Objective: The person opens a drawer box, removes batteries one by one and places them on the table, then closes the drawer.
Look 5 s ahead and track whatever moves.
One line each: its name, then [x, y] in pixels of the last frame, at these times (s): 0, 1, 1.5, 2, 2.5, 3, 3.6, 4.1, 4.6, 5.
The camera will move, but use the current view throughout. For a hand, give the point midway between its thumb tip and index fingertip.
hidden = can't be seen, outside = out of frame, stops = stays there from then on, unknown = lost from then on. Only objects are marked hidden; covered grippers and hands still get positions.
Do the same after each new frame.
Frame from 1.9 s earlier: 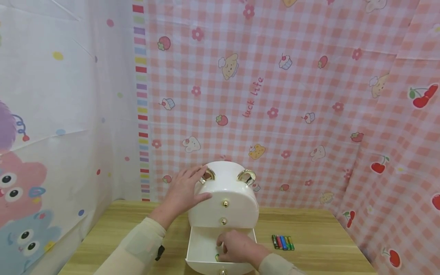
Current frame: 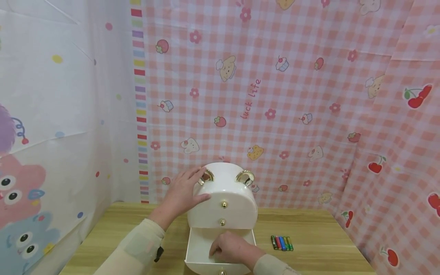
green and yellow battery: [217, 256] [216, 252] [215, 251] [217, 253] [218, 253] [218, 251] [218, 248] [222, 247] [226, 247] [231, 247]
right hand: [213, 250] [215, 250] [217, 251] [220, 251] [221, 252] [215, 252] [215, 248] [219, 245] [224, 245] [229, 244]

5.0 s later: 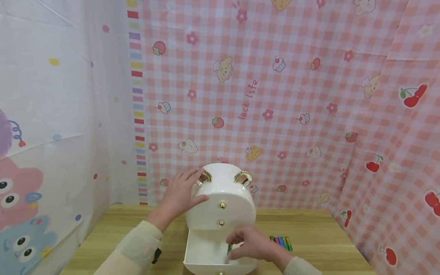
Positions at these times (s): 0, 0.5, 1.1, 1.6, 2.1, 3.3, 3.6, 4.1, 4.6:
green and yellow battery: [230, 248] [237, 248] [246, 245] [259, 242] [269, 237] [292, 233] [295, 234] [295, 236] [293, 240]
right hand: [227, 245] [233, 244] [242, 241] [254, 238] [263, 235] [284, 232] [286, 232] stops

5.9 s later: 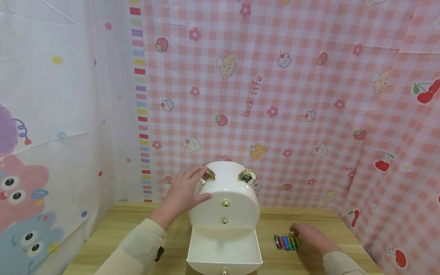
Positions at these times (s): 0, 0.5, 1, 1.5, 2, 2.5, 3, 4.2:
black battery: [277, 241] [277, 241] [277, 241] [277, 241] [267, 242] [268, 241] [275, 240] [276, 243]
right hand: [292, 235] [291, 235] [290, 236] [289, 237] [265, 240] [264, 238] [270, 238] [273, 242]

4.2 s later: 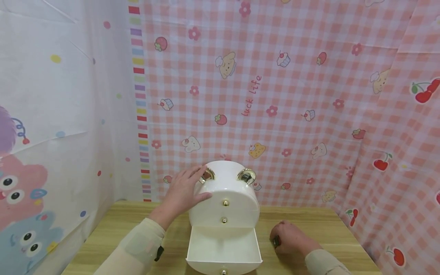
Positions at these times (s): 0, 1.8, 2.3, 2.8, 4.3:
right hand: [272, 241] [266, 273] unknown

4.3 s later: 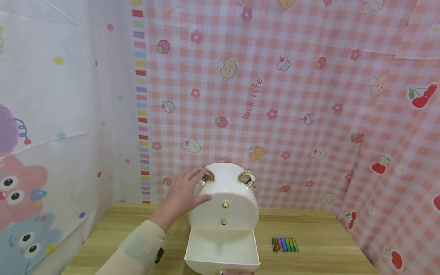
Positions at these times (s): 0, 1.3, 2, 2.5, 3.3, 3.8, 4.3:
white drawer with gold knob: [222, 256] [223, 253] [224, 250] [224, 249] [224, 246] stops
right hand: [222, 262] [220, 265] [219, 261] [219, 260] [220, 254] stops

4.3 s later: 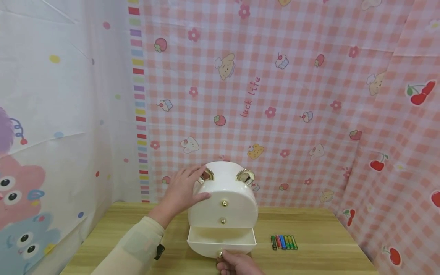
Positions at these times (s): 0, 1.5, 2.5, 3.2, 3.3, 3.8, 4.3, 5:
right hand: [218, 251] [218, 244] [219, 242] [219, 241] [219, 240] [219, 238] stops

